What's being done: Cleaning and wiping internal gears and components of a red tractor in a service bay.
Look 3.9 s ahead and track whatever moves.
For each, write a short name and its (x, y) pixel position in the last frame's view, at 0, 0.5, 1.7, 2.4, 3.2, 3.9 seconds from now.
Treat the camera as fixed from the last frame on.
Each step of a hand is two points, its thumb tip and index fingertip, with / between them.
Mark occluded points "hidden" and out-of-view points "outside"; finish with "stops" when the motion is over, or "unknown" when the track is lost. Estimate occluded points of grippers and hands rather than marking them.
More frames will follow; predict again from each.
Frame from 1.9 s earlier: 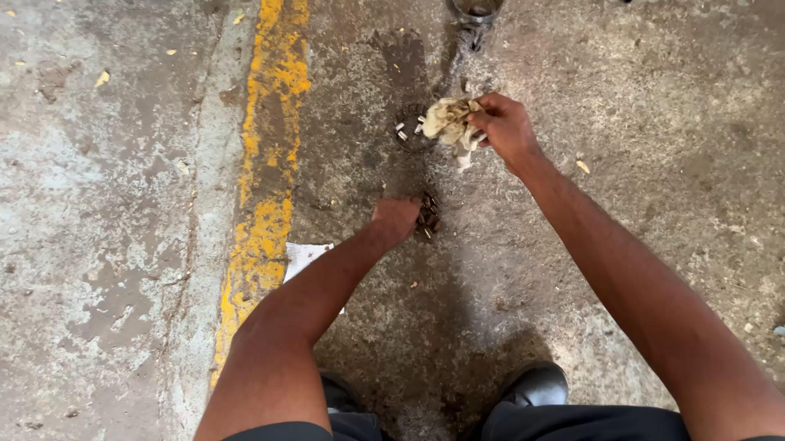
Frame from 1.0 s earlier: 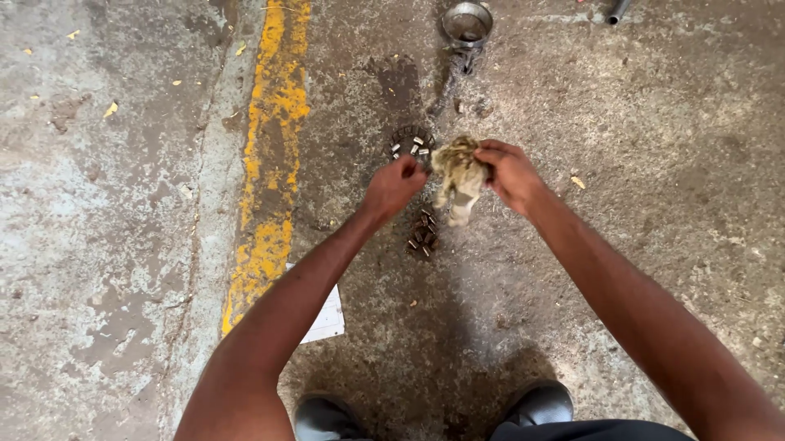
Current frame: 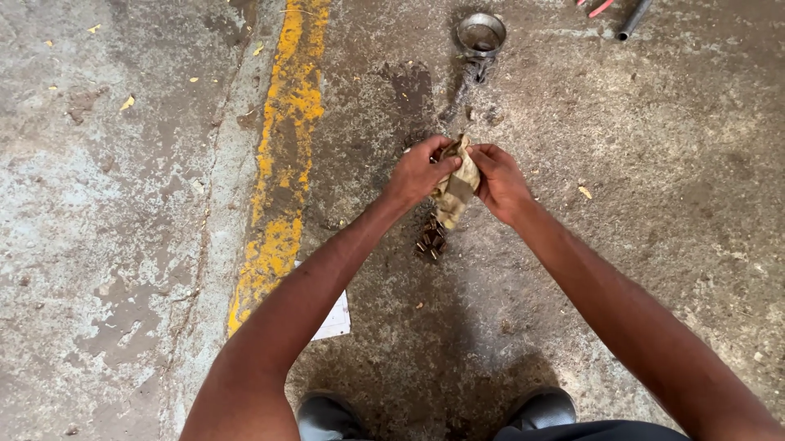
stained beige rag: (457, 184) (450, 191) (438, 165) (433, 169) (427, 186) (471, 184)
left hand: (458, 162)/(454, 152) (447, 156)/(447, 162) (431, 144)/(442, 146) (429, 133)/(439, 134) (433, 142)/(435, 157) (450, 149)/(464, 148)
right hand: (475, 150)/(465, 152) (464, 164)/(451, 162) (450, 158)/(449, 138) (470, 136)/(467, 137) (455, 161)/(439, 160) (490, 176)/(477, 188)

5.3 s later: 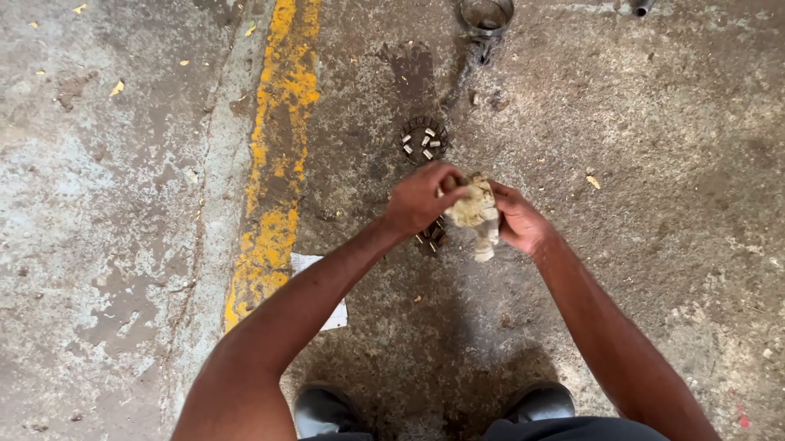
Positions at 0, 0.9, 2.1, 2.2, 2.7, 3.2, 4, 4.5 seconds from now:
stained beige rag: (473, 208) (461, 200) (467, 196) (469, 189) (475, 185) (472, 186) (468, 202) (475, 191)
left hand: (466, 189)/(460, 185) (437, 155)/(443, 150) (449, 169)/(454, 168) (440, 156)/(445, 158) (413, 201)/(419, 200) (416, 239)/(414, 227) (464, 197)/(456, 179) (464, 179)/(457, 169)
right hand: (477, 201)/(462, 185) (473, 186)/(457, 176) (485, 175)/(473, 168) (488, 169)/(476, 167) (490, 168)/(475, 161) (486, 173)/(472, 165) (473, 187)/(468, 183) (487, 171)/(471, 171)

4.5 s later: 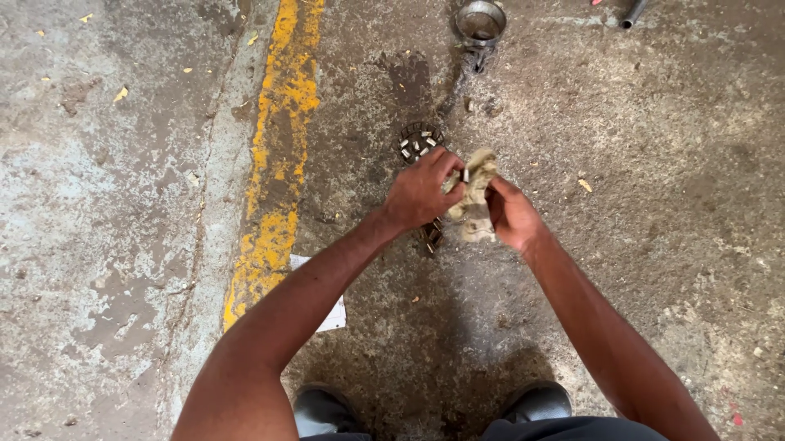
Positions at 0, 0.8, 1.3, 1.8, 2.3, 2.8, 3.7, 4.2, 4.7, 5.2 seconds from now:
stained beige rag: (472, 194) (470, 207) (469, 202) (470, 205) (472, 204) (459, 198) (462, 190) (460, 200) (471, 181) (491, 189)
small steel bearing roller: (466, 175) hidden hidden hidden hidden hidden (458, 165) (456, 182) (412, 159) (412, 159)
left hand: (461, 182)/(454, 173) (464, 192)/(456, 170) (464, 190)/(461, 166) (467, 188)/(455, 174) (477, 180)/(468, 172) (462, 166)/(453, 174) (451, 166)/(455, 158) (452, 181)/(454, 169) (408, 168)/(401, 155) (410, 217)/(414, 211)
right hand: (483, 175)/(468, 175) (467, 184)/(457, 185) (467, 179)/(456, 178) (474, 179)/(459, 182) (490, 165)/(471, 166) (477, 173)/(465, 176) (480, 166)/(464, 163) (471, 178)/(466, 177) (495, 168)/(481, 156) (500, 170)/(488, 174)

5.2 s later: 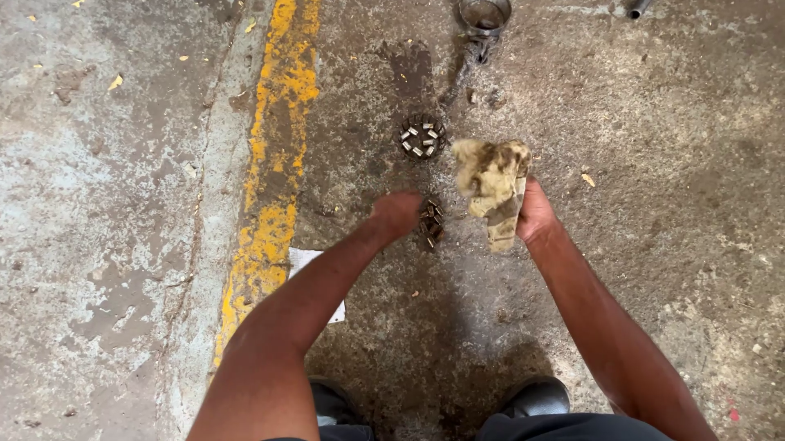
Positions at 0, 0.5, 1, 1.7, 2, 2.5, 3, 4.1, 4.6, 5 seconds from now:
stained beige rag: (493, 184) (480, 194) (479, 194) (472, 197) (466, 192) (464, 195) (467, 189) (459, 185) (467, 184) (461, 178)
left hand: (410, 210)/(414, 205) (418, 226)/(417, 207) (421, 215)/(410, 210) (455, 170)/(459, 161) (443, 164)/(445, 168) (459, 167)/(452, 169) (461, 170)/(459, 163) (448, 159)/(448, 164) (455, 158)/(455, 166) (411, 130)/(412, 123)
right hand: (503, 164)/(490, 168) (485, 176)/(475, 182) (483, 185)/(474, 186) (477, 180)/(463, 171) (481, 170)/(464, 165) (477, 178)/(464, 164) (482, 171)/(468, 156) (465, 174)/(453, 159) (475, 171)/(462, 156) (481, 161)/(464, 144)

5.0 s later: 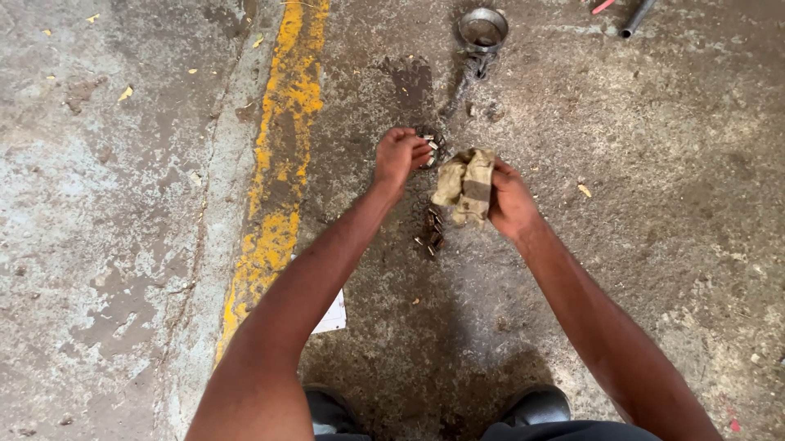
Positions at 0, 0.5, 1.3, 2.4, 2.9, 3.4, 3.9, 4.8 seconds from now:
stained beige rag: (465, 185) (518, 183) (521, 185) (486, 188) (477, 191) (466, 197) stops
left hand: (416, 139)/(417, 132) (431, 199)/(433, 196) (478, 226)/(478, 214) (417, 215)/(431, 206) (412, 220)/(415, 208) (468, 180)/(463, 174) (473, 178)/(470, 162) (463, 176)/(460, 179)
right hand: (484, 168)/(468, 153) (539, 162)/(520, 152) (542, 165)/(524, 156) (500, 169)/(483, 156) (495, 176)/(471, 170) (474, 185)/(465, 168) (484, 174)/(467, 172) (486, 171)/(465, 168)

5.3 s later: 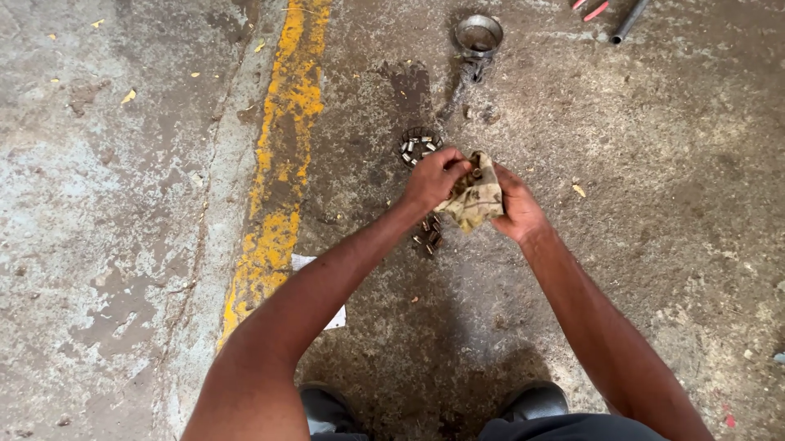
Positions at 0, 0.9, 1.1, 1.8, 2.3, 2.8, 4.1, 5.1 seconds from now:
stained beige rag: (473, 194) (474, 196) (475, 196) (475, 190) (464, 186) (466, 174) (486, 194) (473, 200)
left hand: (467, 166)/(465, 173) (469, 174)/(462, 174) (471, 172)/(462, 173) (474, 173)/(472, 169) (458, 155)/(462, 164) (457, 164)/(456, 170) (418, 246)/(422, 229) (417, 215)/(411, 210)
right hand: (484, 171)/(465, 162) (483, 171)/(470, 165) (483, 175)/(467, 167) (486, 162)/(475, 158) (480, 162)/(478, 156) (473, 170)/(467, 171) (493, 175)/(475, 159) (494, 193)/(469, 180)

